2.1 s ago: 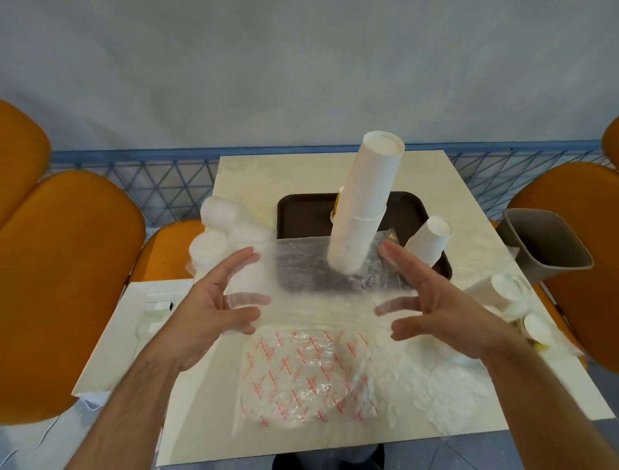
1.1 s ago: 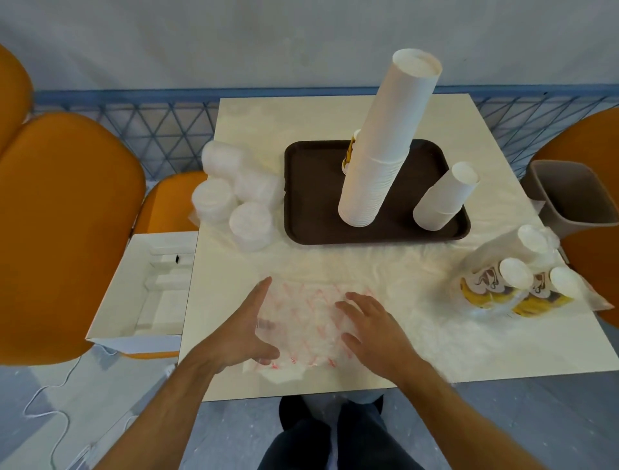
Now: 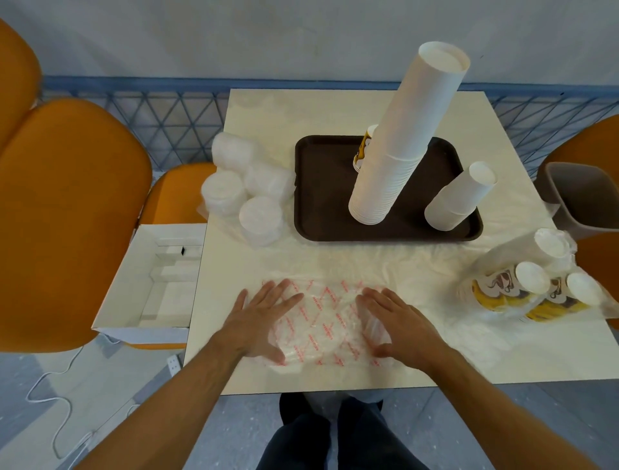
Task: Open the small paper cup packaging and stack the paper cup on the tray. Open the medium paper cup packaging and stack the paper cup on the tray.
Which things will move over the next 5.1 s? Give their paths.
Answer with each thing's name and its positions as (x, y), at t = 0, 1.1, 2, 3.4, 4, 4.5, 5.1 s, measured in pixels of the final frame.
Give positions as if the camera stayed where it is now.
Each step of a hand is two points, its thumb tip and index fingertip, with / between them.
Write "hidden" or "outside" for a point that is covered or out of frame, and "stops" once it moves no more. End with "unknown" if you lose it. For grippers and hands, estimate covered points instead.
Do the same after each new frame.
empty clear plastic bag: (319, 322) (309, 323) (373, 313) stops
tall stack of large white paper cups: (402, 141) (402, 141) (402, 142) (364, 138) stops
small yellow printed paper cup: (363, 149) (363, 149) (363, 149) (395, 199) (420, 192) stops
clear plastic cup sleeve: (524, 252) (524, 252) (524, 252) (524, 252) (512, 252) (502, 252) (526, 225)
stack of medium white paper cups: (526, 252) (526, 252) (526, 252) (526, 252) (513, 252) (503, 252) (527, 224)
left hand: (285, 357)/(299, 289) (268, 363)/(292, 286) (342, 260)/(334, 231) (340, 262)/(337, 230) (388, 298)/(393, 271) (411, 293)/(413, 270) (507, 234)/(484, 220)
right hand: (367, 350)/(361, 290) (361, 362)/(352, 289) (376, 196)/(408, 160) (397, 195)/(390, 175) (516, 230)/(515, 209) (515, 262)/(514, 235) (553, 222)/(568, 193)

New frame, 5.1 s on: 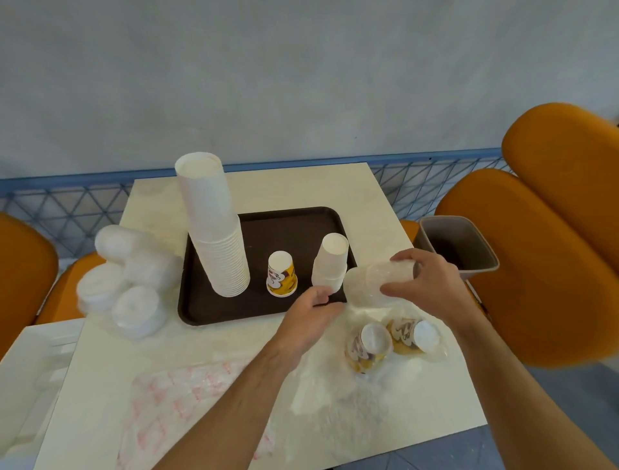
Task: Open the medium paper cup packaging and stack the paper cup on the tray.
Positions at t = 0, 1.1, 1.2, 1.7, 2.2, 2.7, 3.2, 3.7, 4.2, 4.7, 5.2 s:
clear plastic cup sleeve: (377, 285) (306, 274) (296, 279) (272, 308) (272, 297) (289, 296) (283, 307) (279, 308) (280, 297) (272, 292) (277, 299)
stack of medium white paper cups: (377, 285) (304, 267) (295, 274) (268, 308) (247, 307) (258, 310) (256, 308) (253, 314) (244, 313) (248, 314) (244, 318)
left hand: (344, 302)/(334, 288) (341, 293)/(301, 250) (325, 302)/(287, 253) (279, 328)/(266, 271) (262, 333)/(233, 272) (269, 338)/(248, 272) (260, 338)/(244, 270) (252, 355)/(234, 282) (248, 356)/(227, 284) (256, 330)/(233, 271) (262, 336)/(231, 278)
right hand: (380, 286)/(391, 258) (301, 325)/(304, 271) (310, 311)/(312, 254) (234, 329)/(241, 324) (306, 257)/(288, 227) (287, 261)/(280, 261) (272, 277)/(288, 311) (276, 293)/(283, 299) (314, 272)/(302, 266) (269, 306)/(241, 279) (267, 324)/(244, 273)

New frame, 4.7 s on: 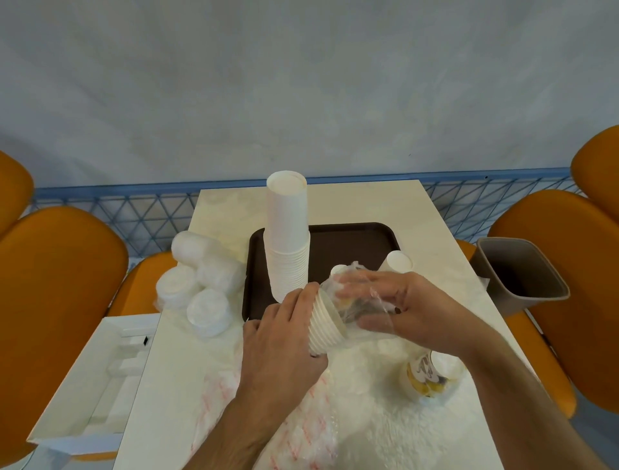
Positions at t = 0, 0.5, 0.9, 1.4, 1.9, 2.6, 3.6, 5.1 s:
clear plastic cup sleeve: (350, 305) (356, 313) (353, 317) (361, 319) (354, 319) (339, 296) (336, 302) (365, 325)
stack of medium white paper cups: (323, 325) (322, 328) (330, 330) (336, 332) (333, 334) (319, 320) (316, 332) (333, 345)
medium white paper cup: hidden hidden hidden hidden hidden (371, 319) (399, 256) (398, 264)
left hand: (336, 342)/(315, 283) (344, 348)/(317, 290) (351, 357)/(330, 294) (359, 359)/(338, 295) (350, 361)/(337, 296) (342, 344)/(321, 280) (348, 365)/(304, 290) (366, 382)/(335, 314)
right hand: (356, 319)/(334, 292) (354, 337)/(335, 286) (345, 347)/(328, 288) (351, 339)/(337, 291) (344, 349)/(334, 293) (360, 352)/(352, 300) (384, 247)/(409, 241) (343, 343)/(340, 325)

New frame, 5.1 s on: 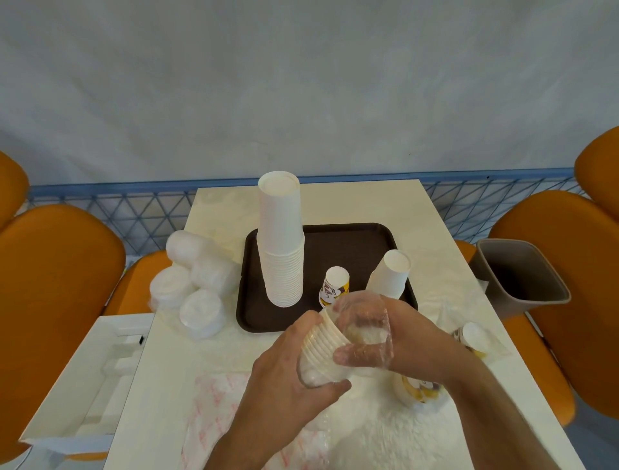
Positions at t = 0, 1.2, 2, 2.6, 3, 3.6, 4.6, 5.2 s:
clear plastic cup sleeve: (356, 331) (342, 318) (335, 305) (335, 309) (344, 313) (339, 335) (339, 331) (335, 313)
stack of medium white paper cups: (322, 352) (314, 339) (307, 332) (307, 337) (313, 338) (313, 351) (309, 352) (318, 344)
medium white paper cup: hidden (361, 313) (410, 249) (391, 267) stops
medium white paper cup: hidden hidden hidden hidden hidden hidden (355, 322) (373, 320)
left hand: (356, 391)/(326, 320) (339, 371)/(312, 300) (337, 363)/(304, 302) (338, 370)/(295, 305) (342, 373)/(303, 311) (348, 391)/(314, 321) (339, 384)/(314, 321) (348, 377)/(317, 312)
right hand: (333, 351)/(331, 332) (356, 351)/(354, 301) (390, 262)/(421, 224) (386, 272)/(394, 255) (391, 289)/(373, 287) (318, 362)/(332, 360) (374, 345)/(377, 299) (354, 361)/(350, 306)

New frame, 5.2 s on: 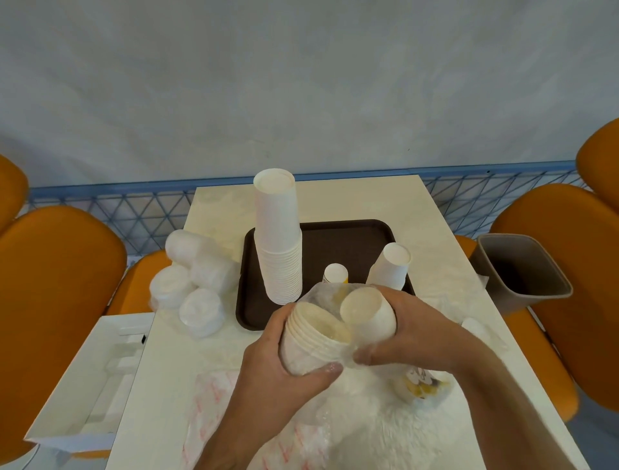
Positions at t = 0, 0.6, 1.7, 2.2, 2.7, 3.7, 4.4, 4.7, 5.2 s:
clear plastic cup sleeve: (331, 310) (345, 314) (353, 316) (349, 336) (342, 327) (323, 311) (328, 312) (330, 312) (336, 315)
stack of medium white paper cups: (314, 341) (309, 346) (314, 346) (311, 353) (297, 348) (285, 333) (286, 345) (290, 344) (304, 342)
medium white paper cup: (368, 316) (421, 238) (392, 260) (392, 260) (392, 260) (392, 260) hidden hidden hidden
medium white paper cup: hidden hidden hidden hidden (337, 321) (371, 302) (393, 259) stops
left hand: (345, 374)/(313, 309) (339, 379)/(310, 316) (345, 381)/(308, 315) (350, 395)/(315, 320) (335, 384)/(296, 311) (317, 359)/(275, 302) (321, 371)/(274, 312) (324, 368)/(277, 310) (336, 372)/(293, 317)
right hand: (351, 358)/(347, 303) (400, 240)/(437, 214) (356, 322)/(341, 327) (319, 361)/(328, 360) (356, 343)/(359, 288) (363, 327)/(366, 279) (403, 262)/(387, 236) (397, 265)/(383, 235) (338, 320)/(327, 321)

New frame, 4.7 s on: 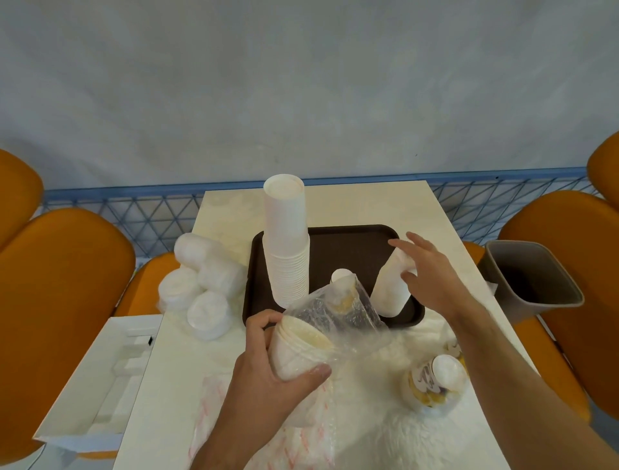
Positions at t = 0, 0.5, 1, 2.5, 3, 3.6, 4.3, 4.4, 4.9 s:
clear plastic cup sleeve: (339, 318) (345, 321) (350, 342) (340, 314) (342, 322) (348, 325) (363, 332) (367, 337) (358, 339)
stack of medium white paper cups: (299, 349) (312, 348) (316, 351) (297, 345) (300, 357) (307, 360) (321, 356) (323, 358) (341, 342)
medium white paper cup: hidden hidden hidden (435, 249) (418, 234) (406, 261) (412, 266) stops
left hand: (333, 374)/(286, 315) (345, 378)/(302, 322) (354, 392)/(318, 321) (336, 373)/(286, 310) (340, 383)/(286, 319) (347, 388)/(295, 321) (359, 388)/(329, 328) (364, 391)/(336, 323) (340, 388)/(323, 348)
right hand: (405, 272)/(391, 241) (347, 327)/(335, 327) (320, 364)/(333, 365) (412, 254)/(456, 223) (414, 223)/(434, 215) (397, 247)/(414, 245) (357, 351)/(346, 343) (348, 362)/(341, 345) (362, 361)/(366, 311)

